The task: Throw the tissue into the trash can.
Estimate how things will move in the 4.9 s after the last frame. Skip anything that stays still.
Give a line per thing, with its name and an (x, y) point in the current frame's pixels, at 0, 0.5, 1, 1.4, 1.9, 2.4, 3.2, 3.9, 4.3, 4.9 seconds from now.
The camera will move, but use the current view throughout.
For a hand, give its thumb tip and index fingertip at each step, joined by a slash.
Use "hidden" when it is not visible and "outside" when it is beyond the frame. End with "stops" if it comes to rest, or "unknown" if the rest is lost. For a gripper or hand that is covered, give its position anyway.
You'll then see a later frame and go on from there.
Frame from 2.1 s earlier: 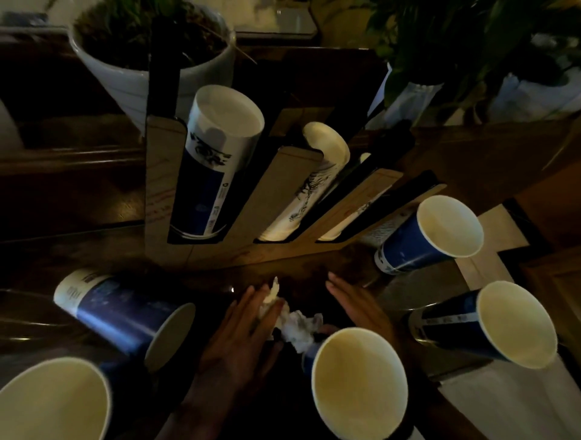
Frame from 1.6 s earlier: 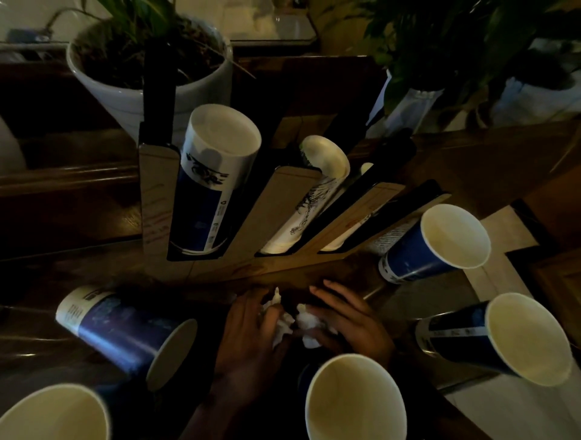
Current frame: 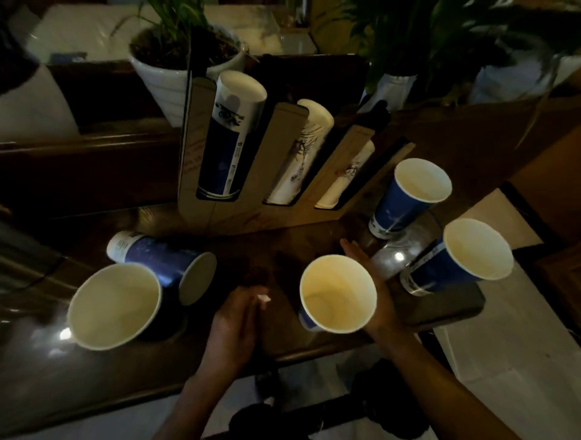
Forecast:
crumpled cream-white tissue: (263, 298) hidden hidden hidden hidden hidden hidden (373, 389) (379, 393) (386, 402)
left hand: (257, 301)/(268, 294) (284, 383)/(286, 428) outside outside (437, 404)/(444, 401) (461, 435)/outside (410, 401)/(410, 396) (387, 391)/(392, 392) (395, 395)/(392, 393) (392, 410)/(388, 403)

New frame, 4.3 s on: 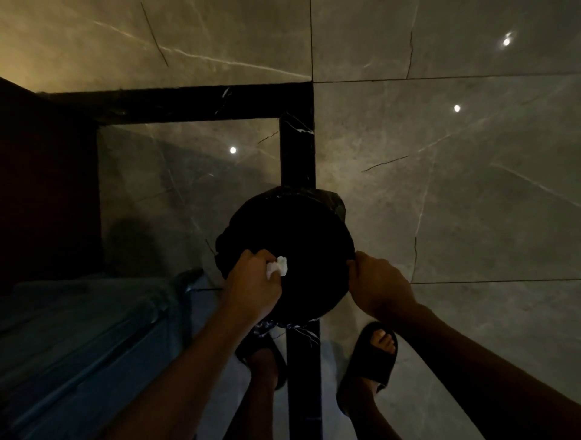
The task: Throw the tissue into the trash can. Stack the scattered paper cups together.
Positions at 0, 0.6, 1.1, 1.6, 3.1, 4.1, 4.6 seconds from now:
crumpled cream-white tissue: (278, 267) (294, 254) stops
left hand: (275, 267)/(274, 265) (296, 298)/(285, 290) (268, 316)/(246, 231) (271, 314)/(253, 232) unknown
right hand: (349, 256)/(353, 274) (351, 256)/(354, 271) (357, 244)/(364, 259) (306, 252)/(309, 253) unknown

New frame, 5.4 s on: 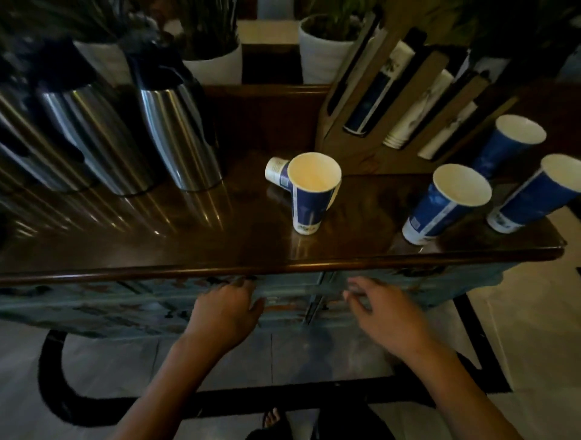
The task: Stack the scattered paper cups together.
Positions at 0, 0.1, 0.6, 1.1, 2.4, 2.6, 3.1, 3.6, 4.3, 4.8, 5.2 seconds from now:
blue paper cup: (281, 174) (281, 174) (281, 174) (281, 174) (321, 148) (328, 120) (339, 105) (349, 91) (333, 115) (344, 115) (340, 122)
left hand: (264, 295)/(256, 286) (271, 269)/(264, 256) (265, 195)/(254, 166) (279, 191)/(271, 147) (296, 152)/(300, 112) (299, 118)/(302, 86) (323, 125)/(315, 95) (360, 117)/(335, 108) (358, 156)/(329, 100) (325, 199)/(276, 126) (324, 193)/(300, 151)
right hand: (343, 292)/(345, 280) (347, 272)/(348, 259) (346, 208)/(347, 200) (339, 185)/(350, 175) (325, 156)/(335, 117) (330, 124)/(340, 82) (349, 77)/(365, 25) outside/(359, 24) (359, 38)/(341, 54) (372, 46)/(346, 59) (359, 59)/(344, 68)

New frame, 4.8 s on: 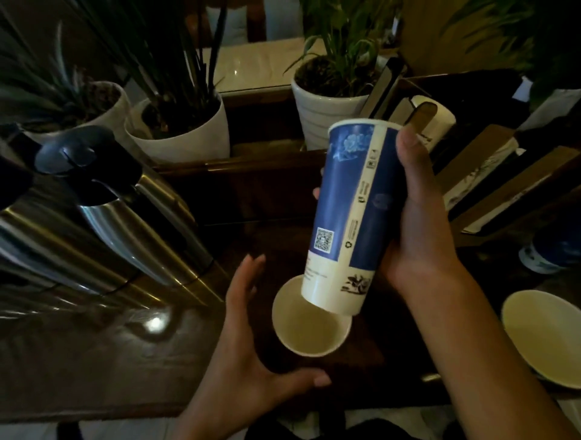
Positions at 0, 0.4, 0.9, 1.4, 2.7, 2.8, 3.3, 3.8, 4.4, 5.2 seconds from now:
blue paper cup: (354, 216) (348, 225) (342, 226) (333, 251) (319, 278) (316, 280) (314, 278) (349, 277) (342, 284) (324, 308)
blue paper cup: (311, 322) (307, 328) (300, 332) (310, 338) (311, 345) (309, 346) (305, 337) (338, 329) (338, 332) (347, 350)
left hand: (328, 383)/(254, 253) (328, 348)/(293, 274) (334, 351)/(294, 280) (328, 333)/(296, 261) (344, 354)/(272, 245) (343, 353)/(273, 245) (349, 352)/(279, 236) (388, 350)/(293, 224) (375, 334)/(306, 240) (365, 319)/(346, 282)
right hand: (391, 145)/(352, 147) (372, 161)/(350, 159) (364, 168)/(339, 168) (337, 221)/(337, 199) (325, 265)/(293, 251) (331, 268)/(295, 251) (334, 266)/(306, 250) (365, 252)/(353, 247) (331, 282)/(309, 250) (304, 322)/(306, 288)

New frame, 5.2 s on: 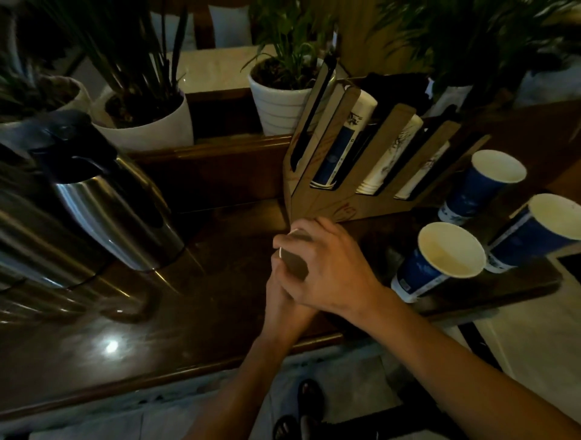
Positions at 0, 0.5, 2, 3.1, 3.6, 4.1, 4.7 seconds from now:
blue paper cup: (292, 257) (316, 267) hidden hidden hidden (325, 251) (308, 264)
blue paper cup: (312, 276) (317, 287) hidden hidden hidden (322, 286) (314, 286)
left hand: (326, 263)/(309, 240) (350, 285)/(297, 241) (363, 218)/(341, 182) (358, 234)/(339, 222) unknown
right hand: (277, 262)/(277, 240) (267, 215)/(294, 225) (339, 225)/(327, 216) unknown

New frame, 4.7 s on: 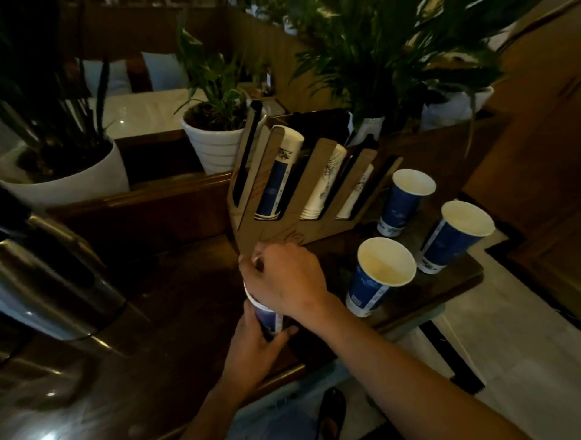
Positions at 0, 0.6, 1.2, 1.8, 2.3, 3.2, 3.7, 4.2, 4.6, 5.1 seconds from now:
blue paper cup: (260, 298) (279, 278) (286, 260) (303, 262) (312, 272) (302, 266) (280, 295) (294, 297) (306, 291) (322, 284)
blue paper cup: (269, 319) (272, 316) (276, 305) (285, 304) (291, 308) (288, 307) (287, 313) (295, 311) (290, 311) (321, 298)
blue paper cup: (378, 275) (378, 275) (366, 279) (381, 230) (342, 241) (305, 256) (278, 270) (291, 289) (287, 278) (317, 270)
left hand: (295, 329)/(269, 289) (297, 336)/(266, 291) (292, 335)/(262, 287) (299, 342)/(261, 284) (299, 344)/(271, 298) (299, 341)/(272, 299) (314, 317)/(285, 287) (316, 313)/(284, 290) (317, 306)/(290, 281) (335, 295)/(299, 275)
right hand: (239, 254)/(254, 269) (353, 253)/(350, 230) (362, 264)/(360, 228) (416, 192)/(406, 177) (361, 204)/(345, 199) (307, 254)/(293, 243) (260, 278)/(257, 254) (260, 254)/(274, 258) (268, 276)/(265, 257) (282, 265)/(292, 263)

